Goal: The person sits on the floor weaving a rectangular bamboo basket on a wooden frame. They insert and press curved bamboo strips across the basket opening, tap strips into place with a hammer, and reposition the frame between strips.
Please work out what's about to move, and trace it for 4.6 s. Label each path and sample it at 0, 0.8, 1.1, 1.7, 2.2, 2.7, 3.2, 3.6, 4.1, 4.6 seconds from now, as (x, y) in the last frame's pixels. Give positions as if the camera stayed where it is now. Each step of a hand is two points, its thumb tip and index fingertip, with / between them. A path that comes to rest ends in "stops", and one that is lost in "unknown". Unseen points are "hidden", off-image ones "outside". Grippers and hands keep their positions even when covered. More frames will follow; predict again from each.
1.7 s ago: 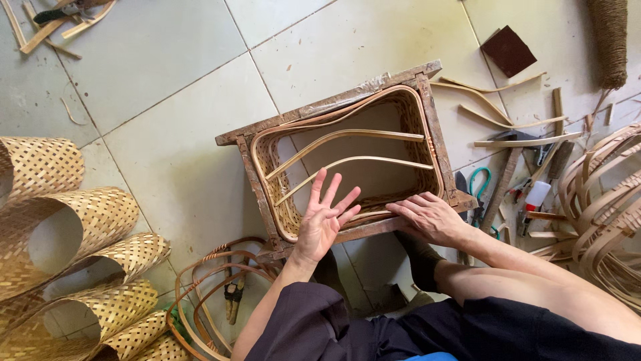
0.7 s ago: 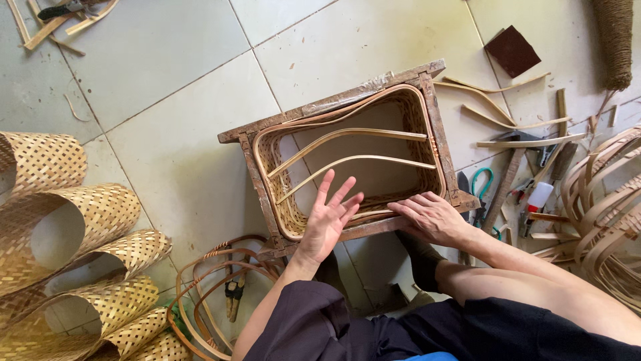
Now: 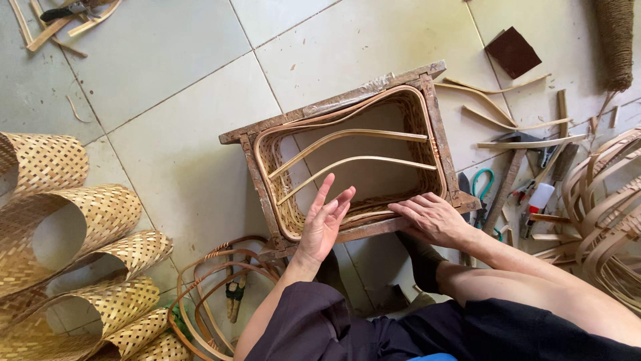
pale bamboo strip: (532, 144) (532, 144) (532, 144) (532, 144) (532, 144) (532, 144) (540, 143) (518, 103) (406, 162) (410, 165)
left hand: (335, 202)/(333, 176) (307, 196)/(330, 172) (307, 197)/(330, 174) (311, 199)/(327, 176) (377, 242)/(374, 208) (376, 242)/(375, 212) (382, 239)/(377, 214) (379, 241)/(377, 215) (381, 240)/(377, 218) (381, 165)/(365, 150)
right hand: (403, 231)/(392, 203) (403, 231)/(390, 202) (403, 231)/(389, 202) (402, 231)/(389, 202) (403, 235)/(393, 208) (410, 231)/(396, 205) (490, 153)/(485, 146) (504, 80)/(498, 81) (395, 97)/(393, 107) (385, 110)/(390, 112)

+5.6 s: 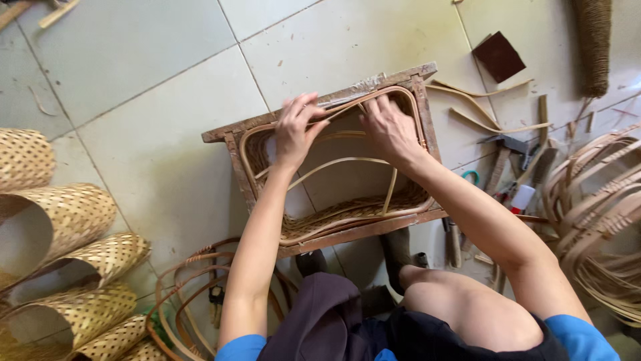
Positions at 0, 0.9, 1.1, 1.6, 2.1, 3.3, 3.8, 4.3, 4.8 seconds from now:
pale bamboo strip: (498, 131) (498, 131) (503, 130) (488, 100) (372, 171) (375, 169) (371, 170) stops
left hand: (327, 121)/(322, 114) (316, 123)/(315, 116) (336, 184)/(333, 170) (353, 245)/(345, 219) (361, 242)/(348, 219) (326, 112)/(324, 107) (324, 112)/(323, 108) (281, 124)/(264, 79) (286, 115)/(265, 83)
right hand: (362, 120)/(370, 110) (373, 102)/(369, 86) (461, 96)/(466, 95) (470, 65)/(468, 62) (358, 103)/(355, 106) (353, 124)/(354, 119) (346, 125)/(347, 123) (343, 128)/(345, 126) (344, 130)/(343, 127)

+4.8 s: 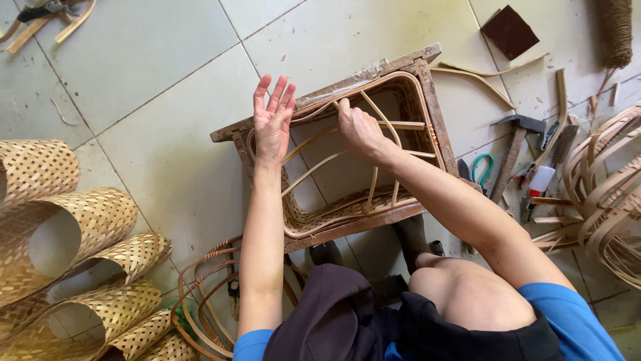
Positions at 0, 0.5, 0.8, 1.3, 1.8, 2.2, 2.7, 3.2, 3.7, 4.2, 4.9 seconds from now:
left hand: (291, 108)/(268, 77) (278, 105)/(263, 74) (279, 111)/(260, 75) (295, 104)/(266, 75) (275, 105)/(263, 77) (279, 102)/(265, 78) (248, 98)/(261, 75) (235, 102)/(259, 77) stops

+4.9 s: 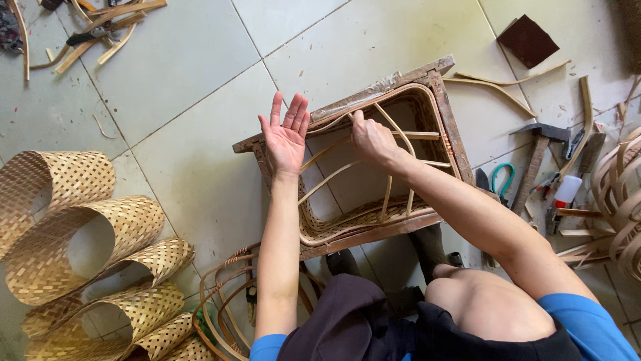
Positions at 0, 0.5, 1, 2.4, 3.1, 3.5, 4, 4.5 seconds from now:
left hand: (258, 116)/(279, 92) (258, 117)/(280, 94) (259, 115)/(281, 92) (258, 116)/(280, 93) (259, 115)/(281, 93) (336, 127)/(329, 110) (322, 132)/(320, 122) (320, 133)/(319, 124)
right hand: (358, 126)/(361, 128) (358, 126)/(361, 130) (359, 125)/(362, 128) (356, 126)/(362, 127) (361, 125)/(364, 127) (362, 123)/(364, 124) (345, 120)/(330, 93) (339, 119)/(329, 101)

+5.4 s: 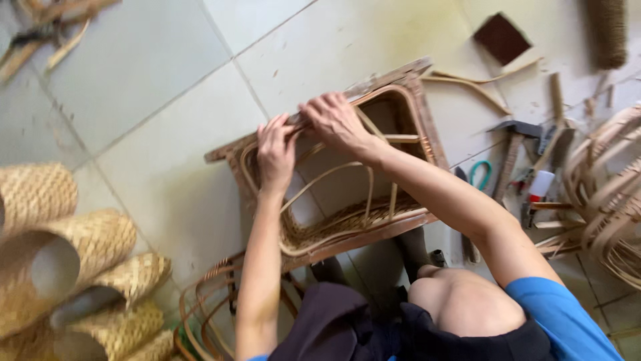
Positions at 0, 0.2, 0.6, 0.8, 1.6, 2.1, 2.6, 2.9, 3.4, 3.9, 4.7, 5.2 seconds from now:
pale bamboo strip: (477, 87) (477, 87) (474, 89) (467, 83) (351, 179) (351, 174) (355, 171) (358, 172) (353, 174) (339, 167) (331, 182) (331, 182)
pale bamboo strip: (491, 79) (491, 79) (491, 79) (491, 79) (491, 79) (491, 79) (491, 79) (491, 79) (491, 79) (491, 79) (485, 68) (483, 40)
left hand: (295, 131)/(292, 126) (315, 187)/(312, 179) (352, 252)/(340, 231) (353, 249)/(343, 230) (358, 246)/(347, 230) (362, 242)/(347, 225) (309, 117)/(305, 108) (307, 119)/(302, 111) (306, 115)/(302, 112) (284, 129)/(282, 124) (282, 147)/(280, 145) (282, 139)/(279, 136)
right hand: (315, 117)/(306, 98) (429, 47)/(425, 43) (429, 79)/(428, 75) (450, 55)/(454, 60) (333, 112)/(334, 114) (333, 106)/(335, 111) (333, 121)/(336, 114) (335, 124)/(337, 119) (329, 128)/(328, 120) (300, 129)/(289, 105) (440, 68)/(445, 54) (413, 2)/outside

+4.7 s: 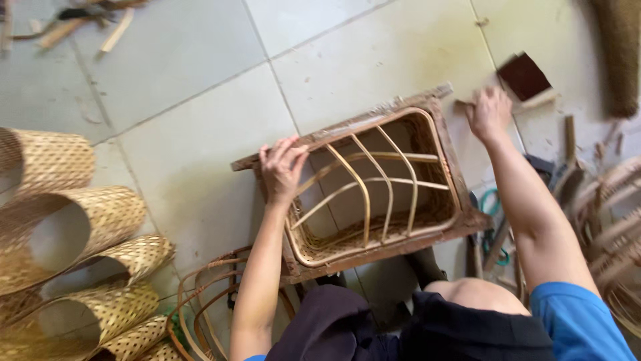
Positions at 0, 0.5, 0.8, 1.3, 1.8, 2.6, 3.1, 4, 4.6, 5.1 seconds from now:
pale bamboo strip: (509, 107) (515, 83) (407, 105) (349, 200) (352, 203) (358, 201) (351, 192) (343, 183) stops
hammer with wooden handle: (521, 201) (521, 201) (521, 201) (521, 201) (521, 201) (521, 201) (521, 201) (529, 184) (318, 156) (275, 171)
left hand: (307, 153)/(305, 151) (308, 145)/(305, 142) (309, 142)/(307, 139) (315, 143)/(311, 139) (314, 146)/(309, 143) (313, 147)/(310, 143) (305, 143)/(308, 136) (279, 183)/(252, 172) (287, 182)/(274, 180) (284, 188)/(278, 175)
right hand: (465, 101)/(472, 89) (454, 39)/(463, 28) (368, 76)/(365, 61) (323, 143)/(322, 142) (327, 151)/(328, 148) (335, 160)/(336, 153) (327, 161)/(327, 143) (513, 186)/(529, 186) (360, 171)/(344, 140) (319, 172)/(299, 148)

